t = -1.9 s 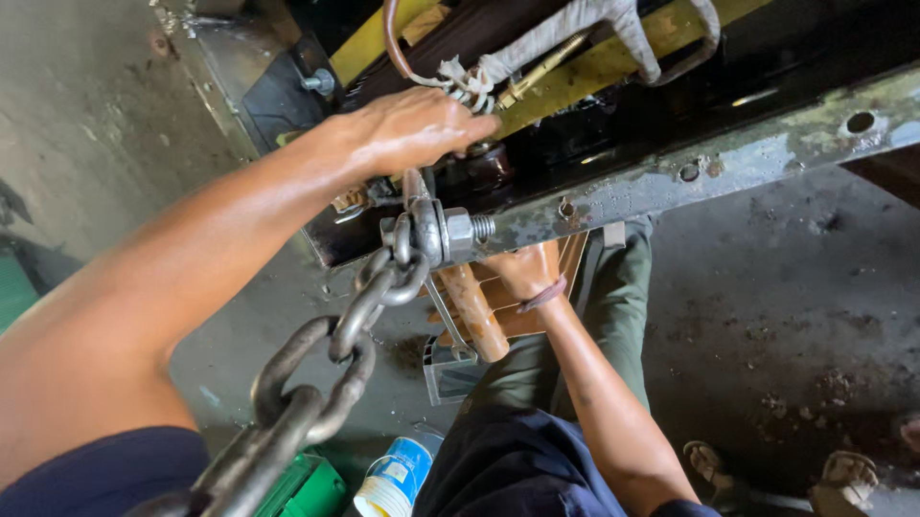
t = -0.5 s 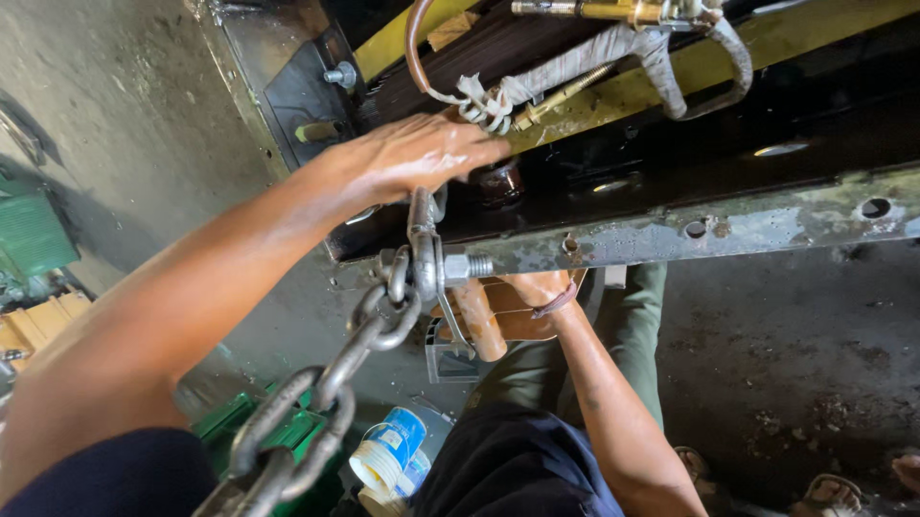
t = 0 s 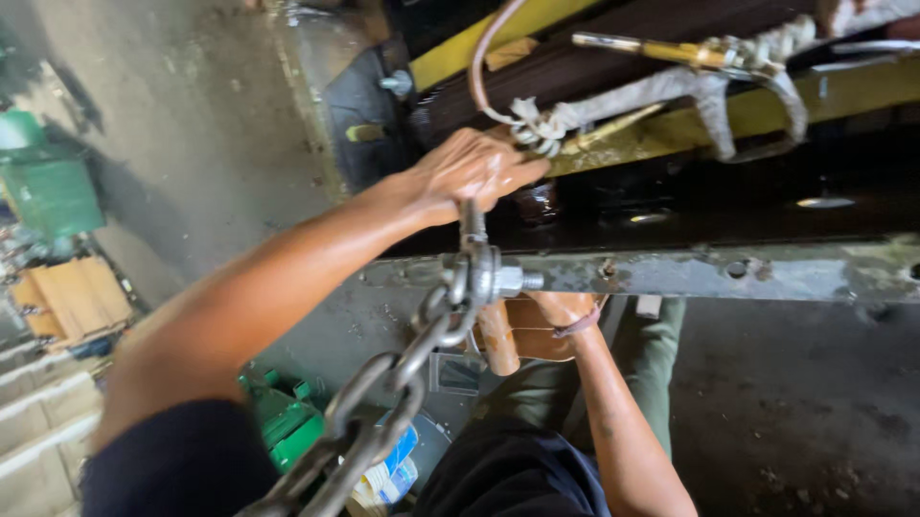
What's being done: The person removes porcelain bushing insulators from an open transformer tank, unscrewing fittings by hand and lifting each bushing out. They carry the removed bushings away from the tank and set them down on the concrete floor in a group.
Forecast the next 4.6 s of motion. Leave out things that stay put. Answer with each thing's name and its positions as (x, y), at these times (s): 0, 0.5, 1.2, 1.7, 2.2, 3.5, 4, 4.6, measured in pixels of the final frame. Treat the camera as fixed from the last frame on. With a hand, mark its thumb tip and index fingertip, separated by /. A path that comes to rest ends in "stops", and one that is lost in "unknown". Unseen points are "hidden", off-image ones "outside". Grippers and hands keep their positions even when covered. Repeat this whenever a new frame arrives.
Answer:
left hand: (514, 169)/(529, 163) (530, 175)/(538, 169) (537, 189)/(520, 177) (537, 189)/(528, 175) (540, 186)/(540, 173) (524, 177)/(514, 182) (456, 154)/(472, 138) (559, 204)/(530, 194)
right hand: (520, 281)/(521, 268) (524, 276)/(529, 267) (509, 286)/(511, 268) (513, 286)/(512, 272) (517, 287)/(518, 281) (532, 281)/(541, 266) (524, 278)/(531, 274) (547, 294)/(538, 274)

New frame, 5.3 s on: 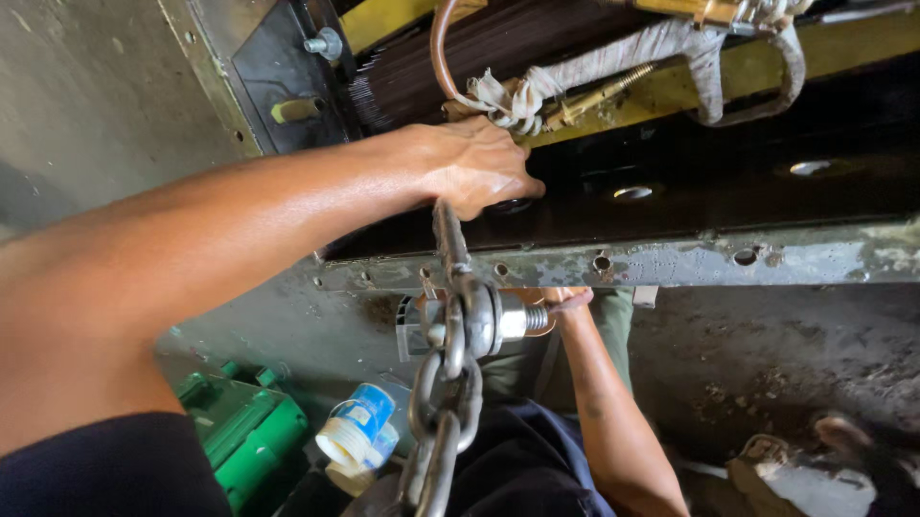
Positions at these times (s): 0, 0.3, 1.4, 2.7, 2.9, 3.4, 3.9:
brown porcelain bushing with brass stud: hidden (553, 279) (561, 262) (663, 373) (730, 422) (747, 415) (758, 393)
left hand: (470, 190)/(532, 190) (448, 197)/(512, 186) (453, 178)/(518, 165) (628, 240)/(631, 233) (661, 144)/(673, 143) (657, 142)/(665, 146) (527, 192)/(522, 197)
right hand: (524, 269)/(529, 248) (501, 262)/(520, 252) (515, 261)/(538, 251) (617, 374)/(644, 361) (682, 415)/(704, 409) (705, 412)/(729, 408) (712, 395)/(738, 382)

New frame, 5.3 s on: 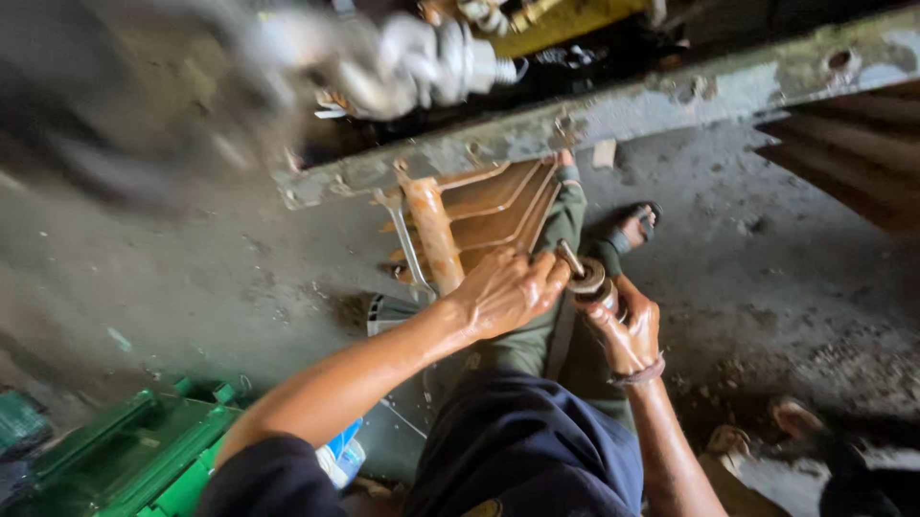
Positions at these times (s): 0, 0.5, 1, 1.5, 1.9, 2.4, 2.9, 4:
brown porcelain bushing with brass stud: (591, 284) (613, 298) (639, 346) (638, 336) (667, 334) (686, 289) (713, 355) (743, 337)
brown porcelain collar: hidden hidden hidden hidden (594, 274) (643, 254) hidden hidden
left hand: (548, 291)/(555, 269) (512, 136)/(533, 110) (461, 97)/(477, 94) (474, 63)/(475, 64) (611, 278)/(614, 255) (648, 251)/(656, 254) (601, 106)/(598, 102) (615, 103)/(616, 120)
right hand: (585, 305)/(596, 292) (626, 301)/(614, 298) (659, 348)/(643, 331) (650, 339)/(640, 337) (683, 339)/(660, 329) (710, 287)/(686, 283) (741, 358)/(711, 341) (762, 332)/(731, 321)

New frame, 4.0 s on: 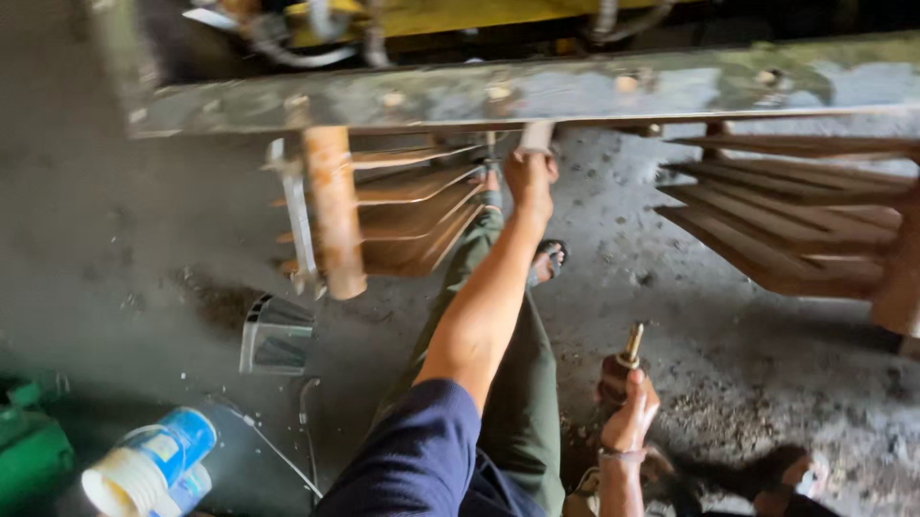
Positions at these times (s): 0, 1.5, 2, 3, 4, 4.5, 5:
brown porcelain bushing with brass stud: (622, 376) hidden (331, 435) (320, 479) outside outside outside
round brass flange nut: hidden hidden hidden (123, 427) (120, 512) outside (109, 512)
brown porcelain collar: hidden hidden hidden (302, 442) (237, 491) (220, 494) (218, 491)
left hand: (542, 131)/(540, 148) (271, 495)/(252, 413) outside (93, 444)/(118, 395) outside/(102, 510) outside/(89, 511) outside/(98, 497)

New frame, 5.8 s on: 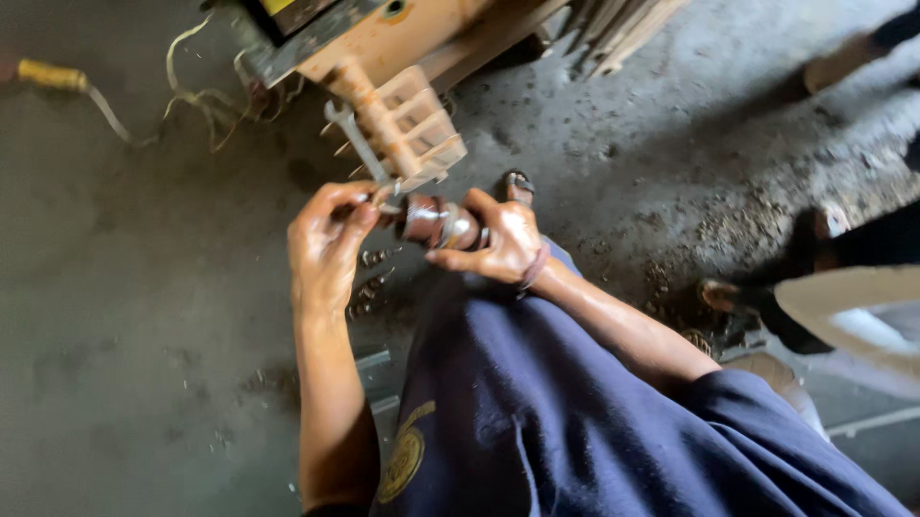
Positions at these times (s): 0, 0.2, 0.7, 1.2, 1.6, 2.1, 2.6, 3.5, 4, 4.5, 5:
right hand: (439, 259)/(467, 220) (439, 254)/(467, 214) (439, 247)/(471, 206) (436, 247)/(473, 205) (437, 249)/(471, 207) (438, 244)/(471, 207) (434, 242)/(470, 202) (427, 255)/(459, 214) stops

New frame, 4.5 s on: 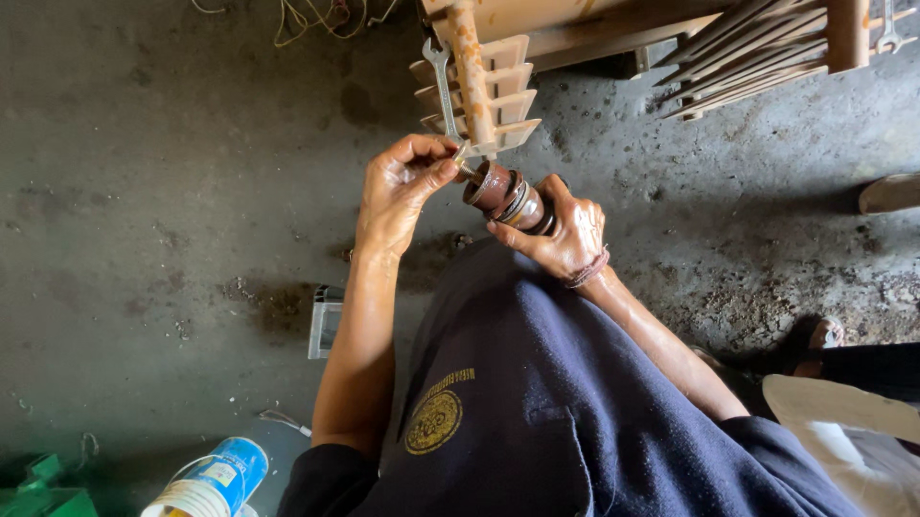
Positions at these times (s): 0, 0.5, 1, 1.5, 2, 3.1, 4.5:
brown porcelain bushing with brass stud: (516, 203) (522, 203) (520, 201) (517, 202) (522, 205) (548, 207) (545, 215)
brown porcelain collar: (487, 187) (494, 187) (493, 186) (489, 188) (492, 190) (530, 188) (524, 201)
left hand: (450, 168)/(445, 157) (456, 177)/(451, 161) (457, 178)/(452, 164) (457, 177)/(449, 166) (459, 177)/(456, 161) (503, 152)/(501, 98) (545, 153)/(549, 99)
right hand: (494, 231)/(536, 202) (498, 231)/(537, 200) (498, 228)/(542, 198) (497, 228)/(539, 196) (500, 232)/(543, 204) (526, 233)/(563, 213) (519, 243)/(553, 216)

